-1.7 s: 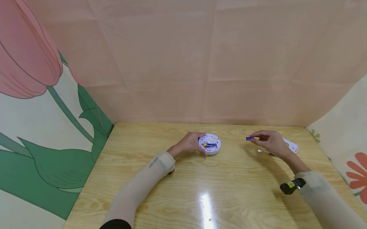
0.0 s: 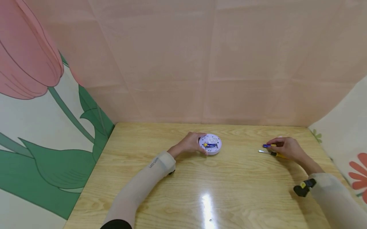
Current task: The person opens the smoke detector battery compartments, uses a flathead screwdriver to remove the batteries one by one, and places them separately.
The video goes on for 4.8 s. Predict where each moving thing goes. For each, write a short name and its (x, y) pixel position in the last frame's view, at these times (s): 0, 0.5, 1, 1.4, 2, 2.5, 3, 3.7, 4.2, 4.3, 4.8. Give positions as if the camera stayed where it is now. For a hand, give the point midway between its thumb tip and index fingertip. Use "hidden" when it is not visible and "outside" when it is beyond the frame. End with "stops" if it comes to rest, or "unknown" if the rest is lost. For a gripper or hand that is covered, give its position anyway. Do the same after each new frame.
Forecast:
right hand: (274, 146) (274, 147) (275, 145) (272, 143) (267, 141) (261, 140) (254, 140) (245, 140) (239, 140) (237, 140) (230, 141)

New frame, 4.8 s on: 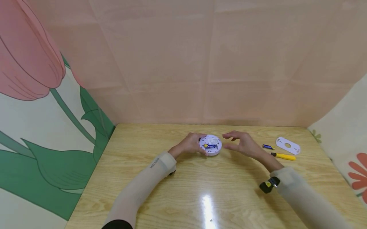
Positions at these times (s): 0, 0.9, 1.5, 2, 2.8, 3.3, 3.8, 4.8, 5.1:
blue and yellow battery: (210, 146) (210, 146) (211, 146) (211, 146) (211, 146) (213, 144) (215, 143) (224, 144) (230, 145)
right hand: (230, 142) (220, 145) (216, 146) (215, 146) (215, 147) (216, 145) (218, 144) (228, 145) (234, 145)

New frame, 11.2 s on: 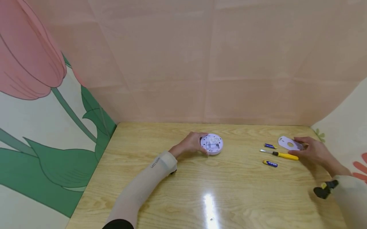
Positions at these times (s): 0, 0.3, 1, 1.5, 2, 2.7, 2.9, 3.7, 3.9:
white oval cover plate: (291, 144) (291, 144) (291, 144) (290, 144) (290, 144) (288, 142) (286, 140) (277, 136) (273, 136)
right hand: (298, 145) (298, 145) (297, 145) (296, 146) (296, 146) (294, 143) (294, 141) (283, 138) (279, 138)

